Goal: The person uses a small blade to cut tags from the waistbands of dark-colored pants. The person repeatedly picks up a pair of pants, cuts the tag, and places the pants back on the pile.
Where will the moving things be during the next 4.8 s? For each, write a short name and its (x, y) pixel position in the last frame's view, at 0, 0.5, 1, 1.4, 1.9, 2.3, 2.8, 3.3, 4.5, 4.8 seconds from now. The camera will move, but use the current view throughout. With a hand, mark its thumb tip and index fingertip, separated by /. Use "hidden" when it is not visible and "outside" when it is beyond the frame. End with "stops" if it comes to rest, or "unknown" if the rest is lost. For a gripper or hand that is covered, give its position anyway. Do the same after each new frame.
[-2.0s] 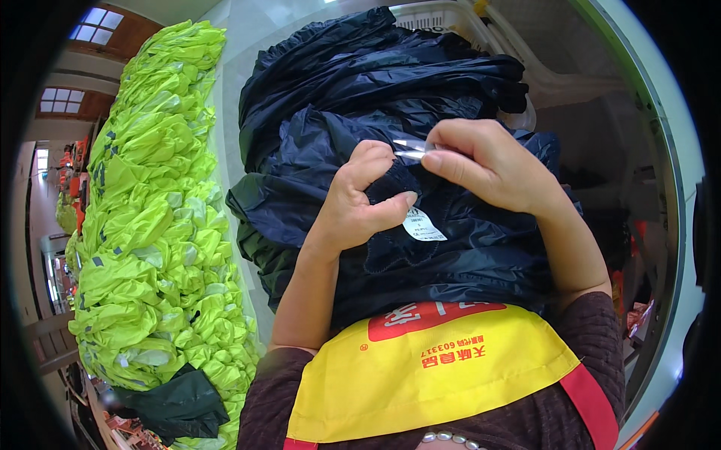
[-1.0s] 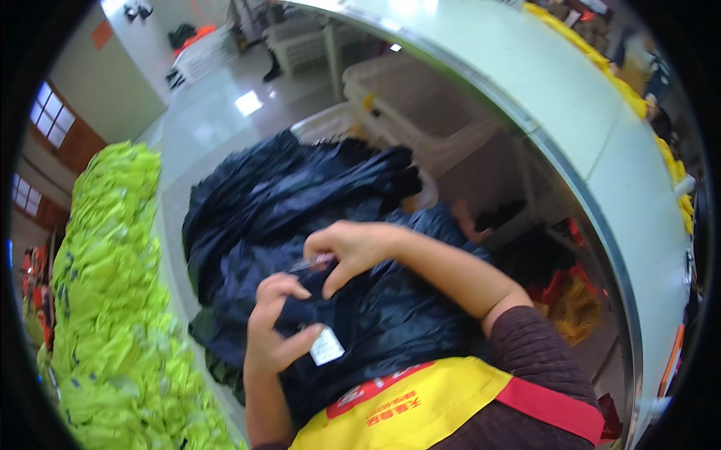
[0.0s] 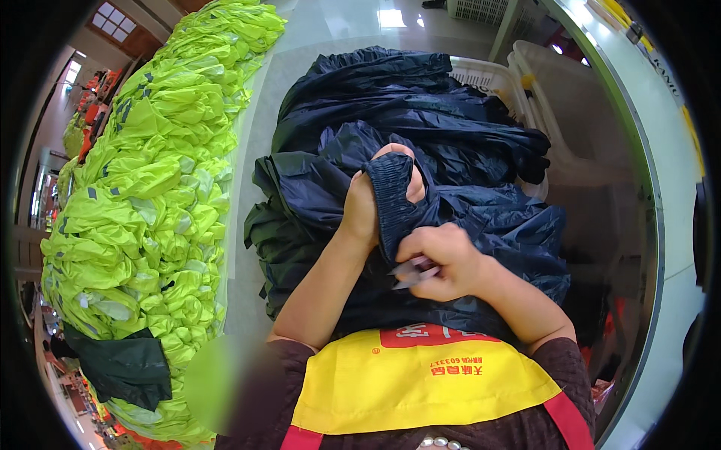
small metal thread snips: (415, 272) (468, 151) (474, 202) (485, 185) (434, 199) (435, 199) (485, 199) (513, 142) (514, 170) (510, 175)
navy pants with elastic waistband: (377, 197) (396, 207) (403, 215) (404, 210) (402, 212) (402, 213) (404, 214) (434, 215) (398, 229) (402, 230)
left hand: (388, 159)/(408, 156) (395, 165)/(423, 171) (419, 175)/(430, 176) (407, 172)/(425, 176) (404, 170)/(426, 175) (410, 172)/(429, 177) (413, 172)/(427, 174) (412, 180)/(422, 154) (349, 323)/(335, 318) (357, 320)/(335, 311)
right hand: (410, 278)/(406, 260) (429, 165)/(423, 165) (437, 202)/(445, 202) (476, 204)/(473, 185) (436, 216)/(447, 196) (435, 218)/(441, 197) (446, 225)/(465, 191) (495, 147)/(507, 144) (504, 175)/(503, 166) (496, 183)/(500, 170)

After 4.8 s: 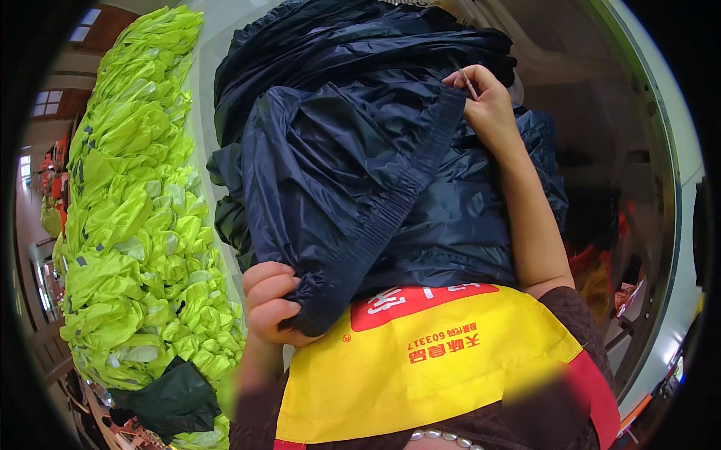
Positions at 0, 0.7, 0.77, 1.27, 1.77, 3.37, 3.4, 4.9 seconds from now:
small metal thread snips: (467, 82) (514, 111) (537, 91) (495, 38) (428, 139) hidden hidden hidden
navy pants with elastic waistband: (344, 186) (328, 178) (332, 176) (337, 166) (308, 120) (395, 142) (395, 140) (393, 164)
navy pants with elastic waistband: hidden hidden hidden hidden hidden (317, 49) (317, 49) (361, 57)
left hand: (323, 303)/(290, 305) (251, 326)/(229, 265) (216, 314)/(215, 254) (161, 188)/(201, 154) (163, 28)/(215, 23) (316, 197)/(319, 181) (322, 206)/(326, 187) (289, 52)/(284, 47)
right hand: (454, 95)/(453, 79) (470, 134)/(456, 123) (496, 107)/(478, 99) (444, 70)/(439, 62) (403, 175)/(406, 163) (552, 69)/(546, 65) (496, 42)/(491, 40) (414, 115)/(420, 119)

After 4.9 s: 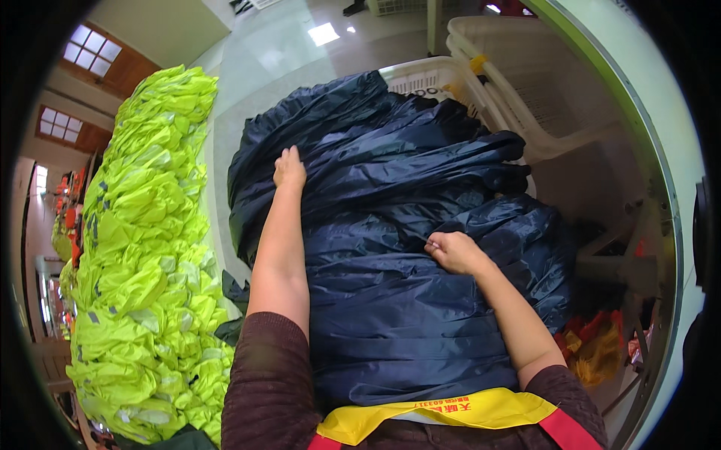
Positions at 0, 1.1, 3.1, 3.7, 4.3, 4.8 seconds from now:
small metal thread snips: hidden (504, 169) (449, 305) (436, 289) (419, 268) (501, 257)
navy pants with elastic waistband: (372, 163) (374, 300) (346, 235) (343, 316) (339, 307) (356, 286)
left hand: (299, 160)/(294, 152) outside/(324, 442) (421, 287)/(377, 224) (286, 355)/(301, 315) (366, 420)/(339, 400) (413, 337)/(410, 304)
right hand: (427, 248)/(432, 249) (477, 174)/(472, 170) (402, 328)/(398, 312) (445, 279)/(450, 212) (376, 285)/(376, 271) (455, 291)/(450, 249)

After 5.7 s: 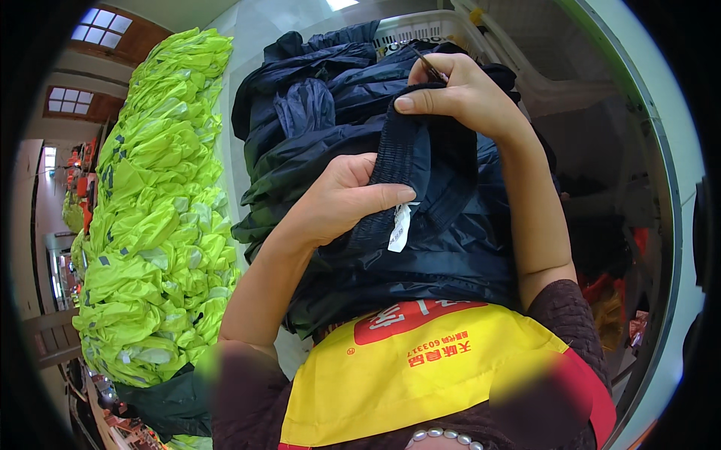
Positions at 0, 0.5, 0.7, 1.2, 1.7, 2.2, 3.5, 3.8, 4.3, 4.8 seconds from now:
small metal thread snips: (431, 69) (407, 80) (408, 91) (411, 127) (428, 151) (441, 107) (422, 144) (414, 165) (426, 160) (416, 159)
navy pants with elastic waistband: (377, 157) (381, 154) (383, 160) (361, 148) (364, 154) (367, 158) (373, 165) (374, 169) (376, 170) (381, 176)
left hand: (410, 196)/(417, 185) (397, 198)/(409, 180) (396, 180)/(406, 159) (394, 165)/(395, 164) (401, 167)/(400, 159) (391, 167)/(390, 170) (401, 187)/(403, 178) (406, 195)/(409, 183) (405, 200)/(407, 190) (408, 202)/(409, 189)
right hand: (399, 112)/(416, 98) (383, 117)/(390, 108) (370, 128)/(371, 121) (379, 164)/(361, 132) (382, 135)/(384, 122) (455, 120)/(439, 114) (434, 153)/(421, 158) (427, 175)/(418, 170) (441, 164)/(430, 171) (431, 173)/(424, 174)

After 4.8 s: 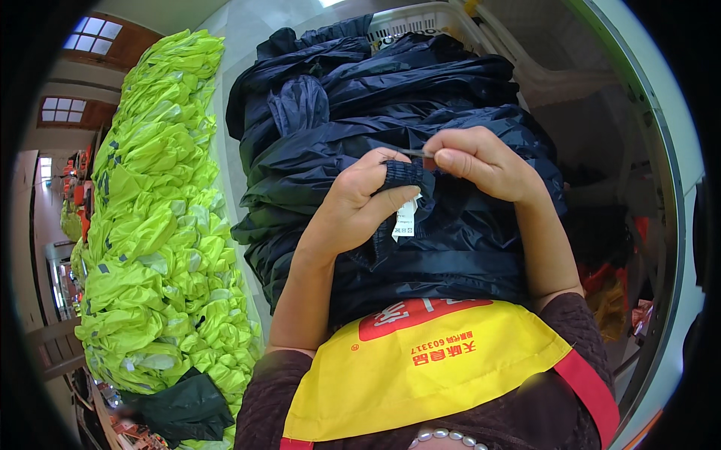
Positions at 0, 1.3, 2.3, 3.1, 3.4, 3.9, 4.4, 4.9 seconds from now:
small metal thread snips: (419, 153) (420, 142) (393, 150) (397, 199) (429, 179) (408, 166) (396, 171) (386, 176)
navy pants with elastic waistband: (383, 171) (376, 175) (369, 178) (311, 182) (331, 181) (347, 178) (343, 181) (343, 183)
left hand: (412, 198)/(412, 184) (413, 195)/(416, 170) (393, 213)/(397, 184) (280, 146)/(306, 134) (330, 147)/(359, 146) (350, 148)/(377, 154) (342, 151)/(362, 156) (342, 146)/(366, 157)
right hand: (435, 166)/(427, 167) (393, 167)/(389, 159) (388, 172)/(377, 160) (380, 232)/(389, 200) (378, 193)/(365, 155) (382, 158)/(369, 154) (426, 128)/(413, 119) (391, 189)/(400, 173)

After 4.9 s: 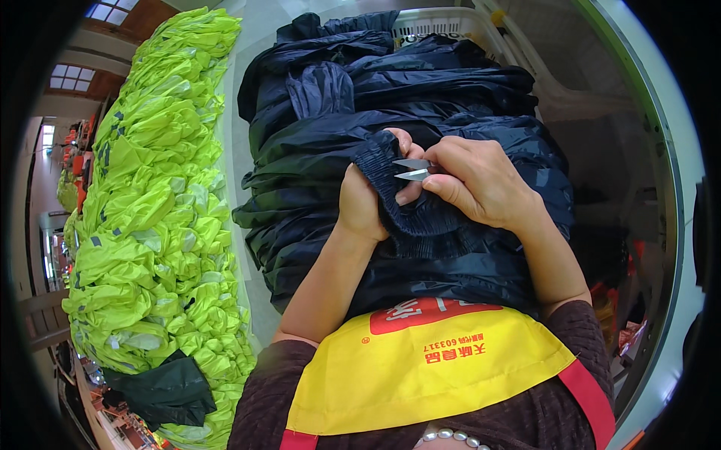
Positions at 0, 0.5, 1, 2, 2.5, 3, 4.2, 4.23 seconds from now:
small metal thread snips: (419, 170) (418, 166) (416, 163) (521, 108) (514, 124) (426, 199) (486, 158) (486, 159)
navy pants with elastic waistband: (374, 171) (376, 171) (378, 173) (378, 124) (386, 163) (389, 142) (379, 107) (377, 107)
left hand: (377, 133)/(402, 148) (381, 133)/(404, 147) (383, 135)/(407, 147) (230, 150)/(222, 134) (293, 230)/(277, 203) (329, 81)/(334, 66) (411, 150)/(414, 159) (418, 151)/(419, 159)
right hand: (425, 183)/(431, 168) (425, 177)/(435, 167) (428, 167)/(431, 162) (496, 118)/(501, 106) (496, 136)/(499, 125) (429, 201)/(425, 182) (460, 174)/(462, 173) (460, 174)/(462, 173)

